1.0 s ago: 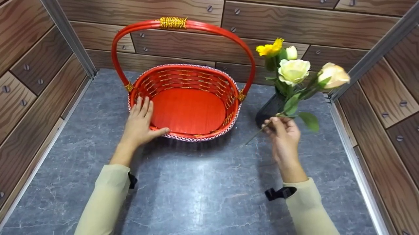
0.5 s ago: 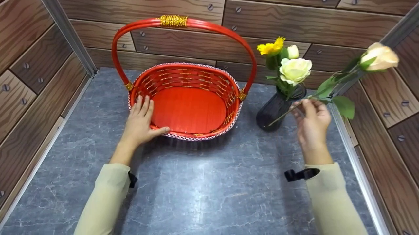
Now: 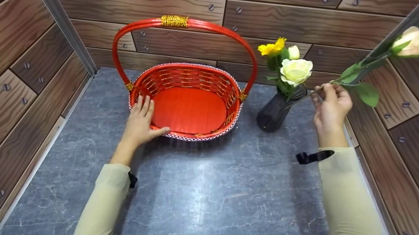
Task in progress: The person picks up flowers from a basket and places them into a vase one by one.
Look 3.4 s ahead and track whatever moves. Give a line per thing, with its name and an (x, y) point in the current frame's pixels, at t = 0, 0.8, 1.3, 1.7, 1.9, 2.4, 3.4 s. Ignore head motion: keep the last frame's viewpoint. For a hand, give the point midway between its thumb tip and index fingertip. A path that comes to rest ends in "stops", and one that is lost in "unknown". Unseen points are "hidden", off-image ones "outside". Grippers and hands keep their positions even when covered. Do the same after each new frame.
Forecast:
peach rose with leafy stem: (364, 67) (372, 60) (372, 61) (364, 62) (358, 61) (349, 59) (344, 63)
right hand: (328, 89) (338, 80) (337, 81) (328, 83) (325, 85) (316, 88) (311, 93)

